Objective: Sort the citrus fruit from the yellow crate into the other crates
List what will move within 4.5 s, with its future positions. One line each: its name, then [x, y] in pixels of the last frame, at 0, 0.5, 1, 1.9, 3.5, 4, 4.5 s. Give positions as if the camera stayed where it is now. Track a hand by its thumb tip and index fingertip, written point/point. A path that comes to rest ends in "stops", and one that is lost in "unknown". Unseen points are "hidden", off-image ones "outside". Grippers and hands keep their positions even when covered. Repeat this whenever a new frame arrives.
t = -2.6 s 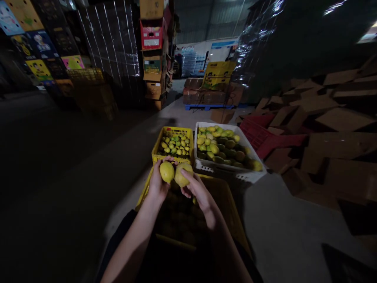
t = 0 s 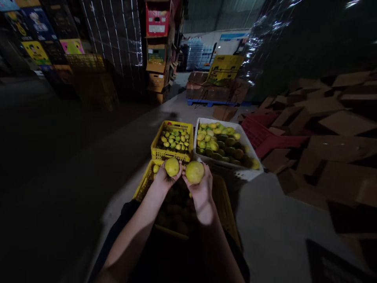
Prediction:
small yellow lemon: [172, 167] [173, 166] [172, 165] [163, 155] [169, 161] [166, 156] [166, 157]
large yellow lemon: [194, 172] [198, 172] [196, 172] hidden [188, 163] [183, 159] [182, 161]
left hand: [170, 158]/[173, 156] [170, 160]/[172, 157] [166, 159]/[170, 155] [176, 156]/[165, 150] [170, 168]/[166, 154] [171, 167]/[164, 152] [167, 157]/[161, 154]

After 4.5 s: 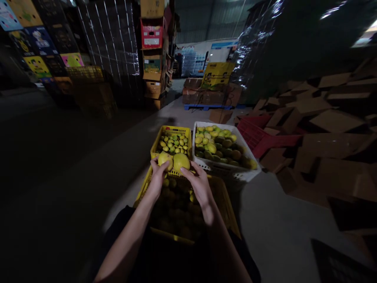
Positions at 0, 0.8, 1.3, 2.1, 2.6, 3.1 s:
small yellow lemon: [165, 161] [170, 160] [176, 162] [175, 165] [173, 169] [171, 169]
large yellow lemon: [181, 164] [183, 165] [187, 169] [190, 172] [191, 176] [190, 176]
left hand: [166, 161]/[160, 158] [175, 162]/[169, 154] [183, 169]/[173, 156] [171, 159]/[174, 163] [168, 159]/[179, 168] [170, 158]/[176, 163]
right hand: [180, 168]/[183, 161] [189, 165]/[190, 164] [186, 164]/[186, 159] [200, 160]/[191, 163] [196, 162]/[188, 165] [195, 164]/[190, 166]

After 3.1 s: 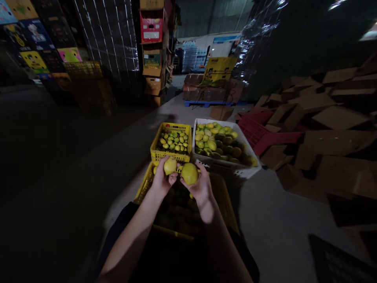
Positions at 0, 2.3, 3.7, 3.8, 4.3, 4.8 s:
small yellow lemon: [170, 166] [180, 163] [185, 167] [184, 168] [181, 167] [180, 162]
large yellow lemon: [190, 174] hidden [199, 169] [199, 169] [195, 168] [200, 163]
left hand: [169, 155]/[175, 161] [180, 160]/[179, 158] [183, 158]/[188, 167] [183, 158]/[188, 168] [180, 157]/[184, 167] [187, 164]/[180, 156]

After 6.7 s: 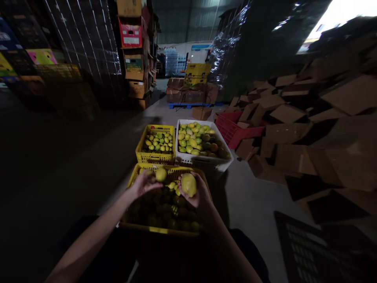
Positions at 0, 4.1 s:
left hand: [152, 173]/[156, 178] [162, 157]/[163, 152]
right hand: [190, 172]/[184, 175] [185, 158]/[176, 159]

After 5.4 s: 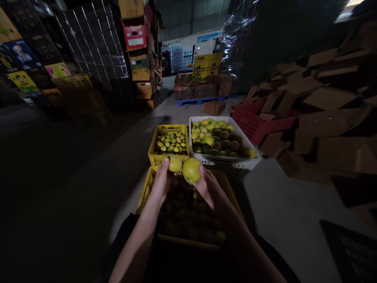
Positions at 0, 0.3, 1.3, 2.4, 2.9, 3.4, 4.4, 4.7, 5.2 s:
small greenish-yellow lemon: [174, 164] [174, 162] [170, 163] [167, 173] stops
large yellow lemon: [192, 171] [198, 163] [190, 170] [195, 170] [195, 175] [195, 177] stops
left hand: [168, 157]/[175, 158] [182, 165]/[178, 160] [175, 164]/[173, 160] [164, 161]/[169, 162] [167, 164]/[171, 165] [166, 166]/[170, 164] [163, 168]/[168, 164] stops
right hand: [201, 166]/[189, 162] [202, 166]/[198, 156] [186, 176]/[185, 166] [202, 163]/[197, 163] [197, 164]/[192, 167] unknown

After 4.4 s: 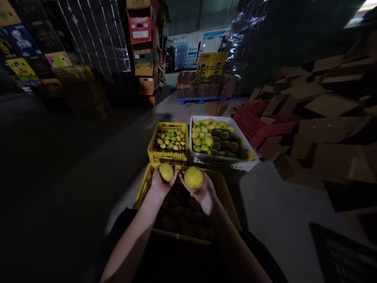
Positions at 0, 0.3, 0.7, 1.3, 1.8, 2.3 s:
large yellow lemon: [194, 178] [194, 177] [192, 176] [192, 178] [187, 175] [185, 171]
left hand: [163, 164]/[168, 161] [164, 165]/[168, 162] [161, 165]/[166, 163] [169, 161]/[177, 169] [166, 161]/[173, 161] [166, 163]/[173, 162]
right hand: [196, 172]/[194, 168] [196, 174]/[193, 170] [193, 172]/[190, 169] [200, 166]/[190, 170] [192, 164]/[185, 165] [191, 164]/[182, 169]

